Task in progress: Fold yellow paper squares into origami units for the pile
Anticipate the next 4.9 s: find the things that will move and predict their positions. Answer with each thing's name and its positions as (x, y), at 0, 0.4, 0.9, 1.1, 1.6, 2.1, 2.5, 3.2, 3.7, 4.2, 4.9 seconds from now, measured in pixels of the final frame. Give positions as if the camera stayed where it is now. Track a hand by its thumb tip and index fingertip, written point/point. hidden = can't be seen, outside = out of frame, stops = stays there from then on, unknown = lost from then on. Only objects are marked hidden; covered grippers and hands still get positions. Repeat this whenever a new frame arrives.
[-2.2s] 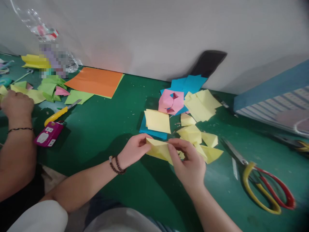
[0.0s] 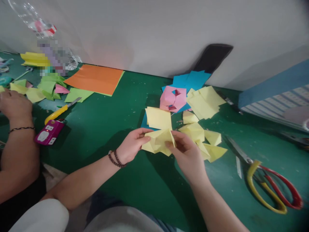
yellow origami paper: (158, 142) (160, 143) (161, 144) (161, 144) (159, 145) (158, 147) (157, 147) (159, 143) (164, 151) (163, 149) (163, 154)
left hand: (154, 138)/(155, 133) (153, 135)/(157, 133) (155, 135)/(157, 132) (159, 136)/(158, 139) (157, 138)/(155, 143) (153, 134)/(157, 141) (158, 138)/(158, 142) (155, 136)/(156, 135) (159, 142)/(157, 141) (155, 141)/(156, 143) (156, 143)/(157, 146)
right hand: (166, 142)/(167, 134) (167, 143)/(166, 138) (168, 143)/(163, 134) (167, 142)/(166, 132) (165, 144)/(164, 133) (170, 152)/(155, 142) (166, 152)/(155, 142) (170, 146)/(168, 138) (169, 145)/(166, 141) (168, 147)/(164, 143) (164, 148)/(161, 146)

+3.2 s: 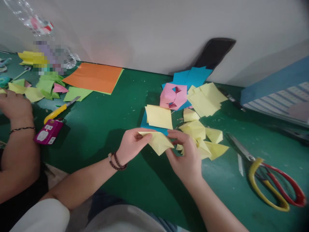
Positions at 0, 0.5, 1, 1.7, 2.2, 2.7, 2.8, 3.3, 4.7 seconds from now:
yellow origami paper: (158, 142) (164, 149) (163, 148) (163, 152) (159, 152) (162, 148) (163, 146) (164, 146) (159, 141)
left hand: (154, 134)/(156, 133) (158, 141)/(157, 140) (155, 139)/(156, 141) (155, 141)/(157, 144) (154, 140)/(156, 143) (156, 138)/(156, 135) (158, 141)/(158, 133) (157, 146)/(161, 133) (149, 139)/(154, 134)
right hand: (169, 144)/(168, 136) (169, 143)/(165, 140) (168, 145)/(163, 141) (164, 146)/(161, 144) (167, 150)/(158, 145) (168, 146)/(163, 141) (169, 145)/(165, 139) (168, 145)/(165, 137) (163, 145)/(173, 126)

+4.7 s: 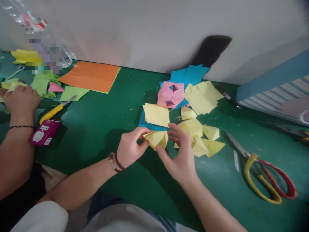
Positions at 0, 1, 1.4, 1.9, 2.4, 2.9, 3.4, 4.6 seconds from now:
yellow origami paper: (156, 139) (162, 147) (165, 154) (155, 149) (158, 162) (156, 154) (157, 146) (162, 157)
left hand: (147, 138)/(152, 133) (155, 144)/(157, 139) (155, 149)/(160, 146) (153, 144)/(156, 140) (157, 155)/(160, 151) (153, 147)/(158, 146) (153, 141)/(157, 135) (154, 144)/(157, 146)
right hand: (160, 144)/(171, 125) (167, 143)/(167, 137) (167, 146)/(166, 144) (164, 166)/(160, 142) (164, 146)/(162, 147) (175, 145)/(168, 141) (164, 147)/(163, 132) (162, 152)/(159, 150)

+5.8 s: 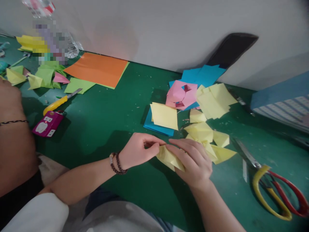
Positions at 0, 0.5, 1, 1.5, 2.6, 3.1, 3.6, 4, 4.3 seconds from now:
yellow origami paper: (169, 158) (174, 147) (171, 146) (171, 147) (168, 146) (163, 145) stops
left hand: (160, 145)/(167, 145) (162, 145)/(167, 143) (168, 154)/(172, 138) (162, 143)/(160, 153) (161, 142)/(155, 153) (156, 139)/(150, 150) (158, 140)/(154, 149) (160, 145)/(162, 147) (160, 143)/(155, 153)
right hand: (168, 150)/(166, 146) (177, 142)/(177, 136) (172, 145)/(173, 131) (168, 142)/(171, 132) (169, 145)/(167, 132) (168, 142)/(166, 135) (168, 144)/(166, 136) (169, 147)/(164, 144) (167, 143)/(163, 142)

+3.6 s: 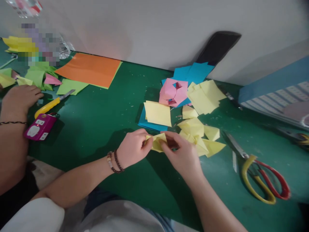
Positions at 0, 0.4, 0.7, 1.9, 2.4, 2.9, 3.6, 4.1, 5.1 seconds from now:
yellow origami paper: (157, 142) (157, 145) (158, 144) (159, 144) (158, 143) (165, 155) (165, 152) (158, 149) (159, 142)
left hand: (151, 138)/(149, 146) (153, 142)/(157, 144) (154, 140)/(150, 150) (157, 143)/(156, 136) (152, 139)/(154, 139) (156, 151)/(162, 151) (156, 149)/(161, 149) (151, 142)/(156, 138) (153, 138)/(149, 148)
right hand: (162, 140)/(160, 133) (163, 144)/(158, 141) (160, 140)/(157, 139) (159, 139)/(160, 145) (161, 144)/(157, 139) (164, 145)/(166, 142) (165, 144)/(166, 137) (160, 143)/(157, 140) (162, 140)/(164, 137)

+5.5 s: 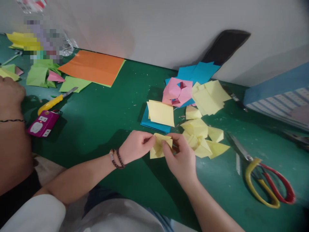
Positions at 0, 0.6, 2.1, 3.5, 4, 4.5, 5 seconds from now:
yellow origami paper: (160, 145) (162, 144) (158, 147) (151, 140) (154, 138) (156, 142) (155, 144)
left hand: (156, 137)/(146, 148) (158, 138)/(160, 144) (157, 139)/(161, 141) (152, 141)/(156, 138) (152, 139)/(158, 135) (152, 142)/(161, 139) (151, 143)/(161, 141)
right hand: (164, 140)/(165, 138) (162, 138)/(165, 136) (160, 141)/(161, 139) (159, 145)/(154, 138) (161, 142)/(158, 135) (162, 144)/(157, 139) (161, 148)/(156, 146)

